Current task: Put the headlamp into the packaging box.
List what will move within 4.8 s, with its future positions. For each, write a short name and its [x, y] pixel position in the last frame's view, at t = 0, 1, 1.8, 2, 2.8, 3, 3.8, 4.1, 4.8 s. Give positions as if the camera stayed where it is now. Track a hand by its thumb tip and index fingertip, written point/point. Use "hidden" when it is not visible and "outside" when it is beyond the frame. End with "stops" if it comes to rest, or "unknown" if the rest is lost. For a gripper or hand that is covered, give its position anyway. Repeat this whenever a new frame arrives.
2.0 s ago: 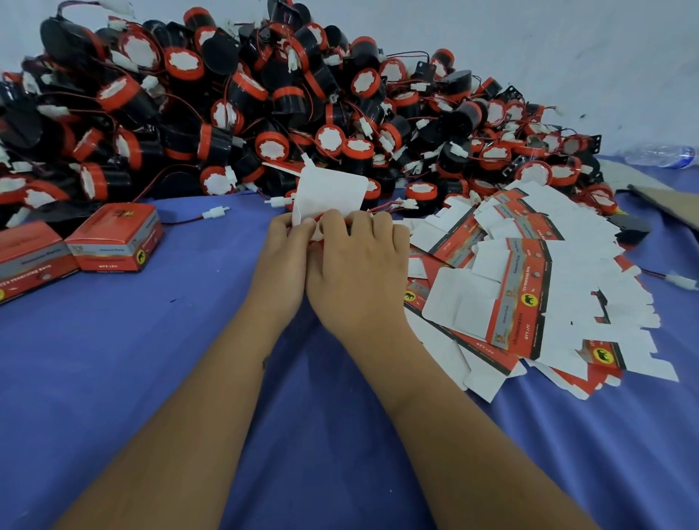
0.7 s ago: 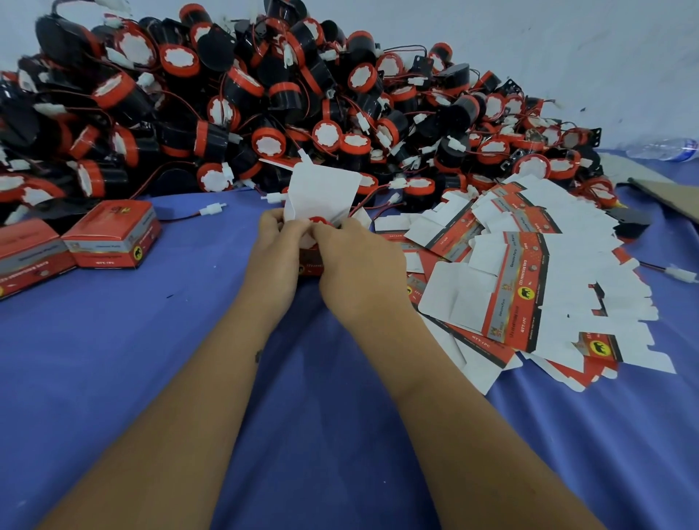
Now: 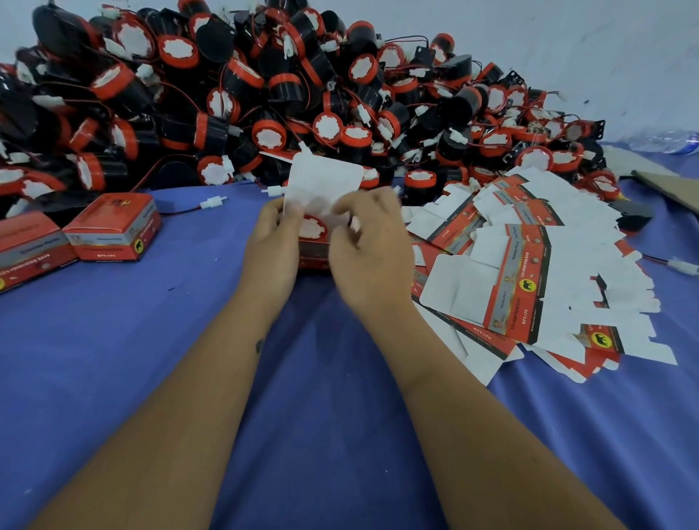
red packaging box: [319, 232] [339, 241] [330, 241] [331, 239] [327, 243] stops
black and red headlamp: [311, 228] [323, 239] [320, 235] [319, 235] [317, 238] hidden hidden hidden hidden
left hand: [295, 202]/[307, 195] [329, 225]/[332, 211] [323, 225]/[319, 212] [324, 225]/[319, 211] [303, 220]/[325, 208] [309, 232]/[320, 202] [303, 228]/[311, 206] [308, 238]/[315, 206] [316, 230]/[315, 229]
right hand: [342, 227]/[330, 206] [358, 168]/[339, 191] [350, 228]/[366, 189] [350, 224]/[362, 201] [353, 228]/[344, 206] [351, 233]/[381, 174] [339, 248]/[332, 217] [342, 242]/[333, 217] [344, 231]/[341, 225]

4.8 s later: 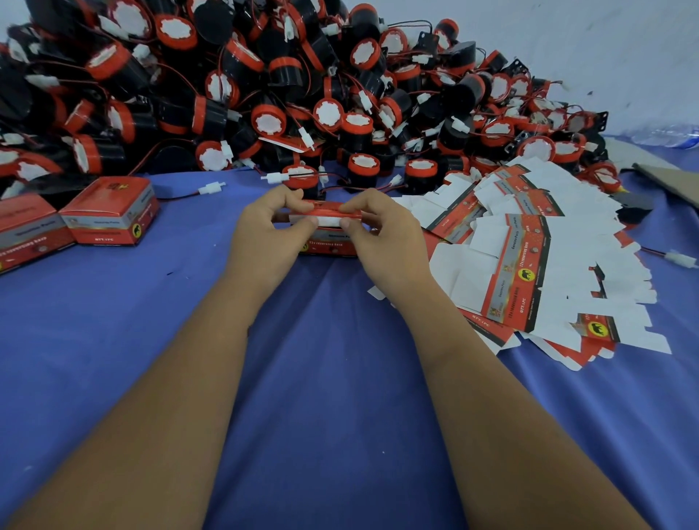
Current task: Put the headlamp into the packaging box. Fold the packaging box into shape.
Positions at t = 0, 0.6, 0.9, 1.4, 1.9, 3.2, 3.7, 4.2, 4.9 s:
red packaging box: [327, 228] [332, 228] [231, 201] [118, 243] stops
red packaging box: hidden [401, 218] [382, 221] [361, 217] [348, 243] [300, 179] [326, 191] [339, 205] [340, 215]
left hand: [316, 216]/[314, 216] [340, 245]/[339, 203] [239, 237]/[221, 179] [294, 238]/[272, 200] [299, 228]/[280, 198] [259, 152]/[256, 128] [308, 157]/[297, 119] [306, 173]/[329, 161] [323, 199]/[348, 180]
right hand: [344, 218]/[341, 212] [340, 238]/[322, 227] [368, 218]/[371, 198] [357, 235]/[366, 204] [376, 225]/[386, 236] [315, 215]/[324, 160] [333, 190]/[380, 140] [339, 199]/[345, 181] [349, 210]/[338, 185]

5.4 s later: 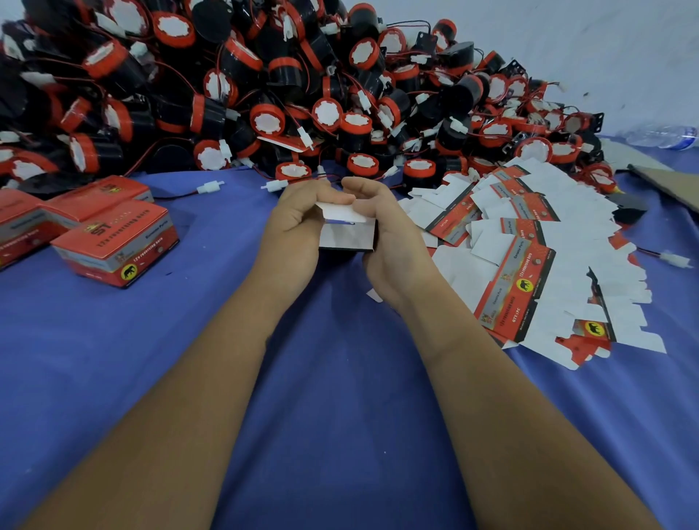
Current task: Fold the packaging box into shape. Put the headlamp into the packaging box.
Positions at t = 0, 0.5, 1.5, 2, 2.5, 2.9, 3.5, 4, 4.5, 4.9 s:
red packaging box: [346, 226] [341, 217] [245, 168] [214, 170] [201, 154] [315, 182] [330, 201] [334, 205] [314, 213] [322, 213]
black and red headlamp: [293, 173] [293, 173] [293, 173] [284, 165] [309, 162] [421, 199] [342, 203] [340, 202] [304, 209] [312, 208]
left hand: [334, 214]/[354, 198] [332, 207]/[302, 145] [265, 178]/[232, 179] [252, 177]/[201, 185] [232, 164]/[202, 183] [334, 204]/[291, 185] [346, 251]/[321, 199] [341, 241]/[316, 192] [307, 214]/[284, 185] [316, 207]/[303, 199]
right hand: [354, 208]/[341, 184] [342, 220]/[344, 178] [377, 199]/[372, 182] [281, 176]/[299, 140] [282, 181]/[319, 134] [406, 214]/[431, 171] [337, 214]/[350, 164] [325, 219]/[346, 179] [375, 208]/[371, 201] [393, 218]/[396, 197]

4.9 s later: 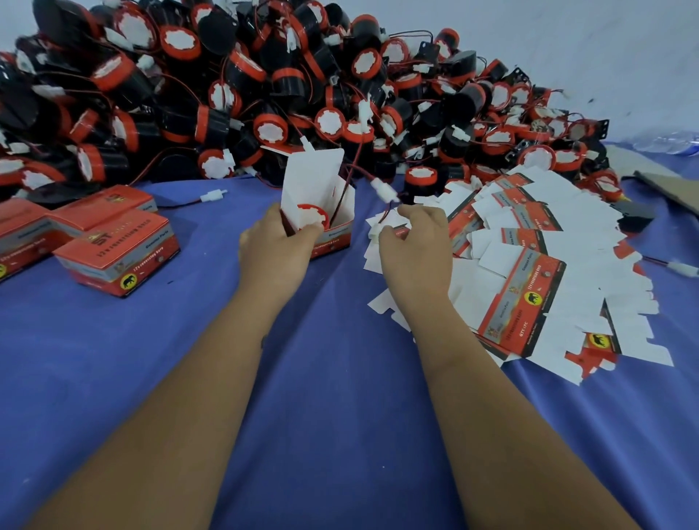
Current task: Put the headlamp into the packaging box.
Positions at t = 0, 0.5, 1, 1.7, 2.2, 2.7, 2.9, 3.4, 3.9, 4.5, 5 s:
red packaging box: [322, 222] [343, 232] [296, 216] [328, 243] [329, 240] [328, 244] [332, 242] [329, 242] [326, 243] [319, 244] [322, 250]
black and red headlamp: [311, 217] [334, 227] [286, 210] [310, 233] [313, 234] [312, 235] [316, 235] [315, 235] [312, 234] [314, 236] hidden
black and red headlamp: hidden hidden [353, 211] hidden hidden hidden hidden hidden hidden hidden [330, 202]
left hand: [317, 216]/[304, 207] [329, 220]/[329, 201] [271, 207]/[280, 193] [325, 231]/[314, 200] [334, 229]/[316, 203] [329, 229]/[311, 200] [334, 232]/[318, 201] [336, 227]/[311, 201] [329, 222]/[310, 197] [291, 205]/[333, 208] [314, 229]/[320, 217]
right hand: [394, 226]/[396, 205] [391, 202]/[394, 197] [438, 234]/[436, 222] [372, 207]/[378, 166] [346, 198]/[344, 195] [358, 213]/[364, 173] [360, 207]/[371, 173] [352, 228]/[364, 193] [342, 229]/[343, 219] [348, 223]/[342, 196] [345, 235]/[334, 221]

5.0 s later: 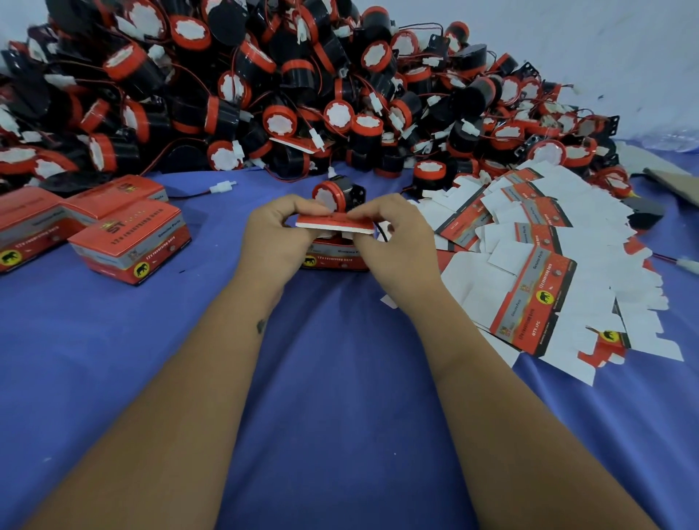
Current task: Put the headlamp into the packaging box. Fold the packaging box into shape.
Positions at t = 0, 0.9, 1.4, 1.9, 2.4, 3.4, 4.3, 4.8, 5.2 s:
red packaging box: [334, 240] [343, 228] [342, 234] [345, 232] [328, 223] [178, 205] stops
red packaging box: hidden hidden hidden hidden hidden hidden [393, 254] [349, 267] [339, 255]
left hand: [324, 221]/[331, 209] [327, 230]/[329, 194] [327, 216]/[331, 206] [330, 242]/[326, 225] [331, 232]/[322, 208] [346, 236]/[355, 229] [370, 255]/[358, 243] [327, 231]/[342, 231] [368, 275]/[358, 211]
right hand: [355, 228]/[345, 213] [356, 229]/[354, 205] [359, 219]/[357, 211] [386, 243]/[358, 217] [355, 250]/[333, 196] [405, 220]/[399, 199] [396, 201]/[405, 177] [418, 200]/[422, 185] [382, 244]/[365, 227]

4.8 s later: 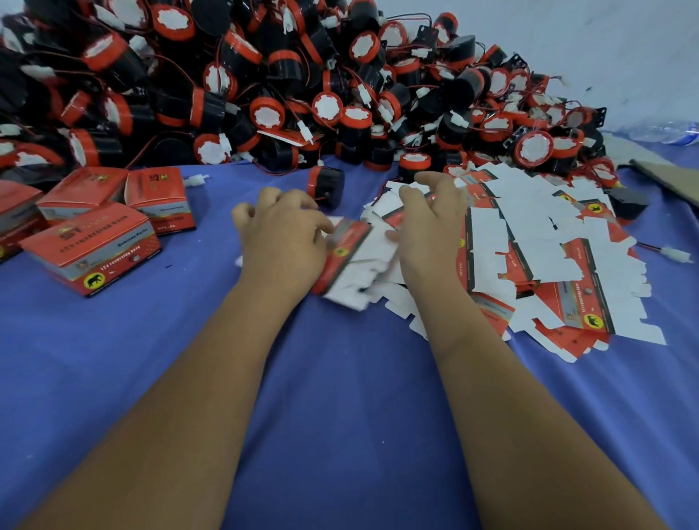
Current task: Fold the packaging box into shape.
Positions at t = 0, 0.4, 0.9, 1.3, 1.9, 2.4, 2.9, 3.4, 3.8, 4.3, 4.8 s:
red packaging box: [339, 260] [328, 247] [315, 245] [311, 223] [340, 198] [339, 202] [296, 191] [354, 198] [348, 199] [344, 208] [339, 207]
left hand: [315, 224]/[331, 223] [357, 267]/[346, 204] [337, 253]/[350, 234] [248, 186]/[260, 217] [337, 184]/[290, 142] [318, 171]/[332, 170] [227, 149]/[302, 153] [329, 178]/[341, 155] [320, 184]/[329, 155] [325, 197]/[343, 199] [319, 204]/[331, 163]
right hand: [406, 191]/[410, 176] [371, 236]/[354, 219] [354, 246]/[333, 237] [373, 214]/[366, 221] [374, 180]/[364, 183] [382, 178]/[361, 173] [304, 211]/[318, 171] [346, 188]/[363, 178] [382, 190]/[364, 183] [367, 204]/[349, 179] [345, 202]/[350, 184]

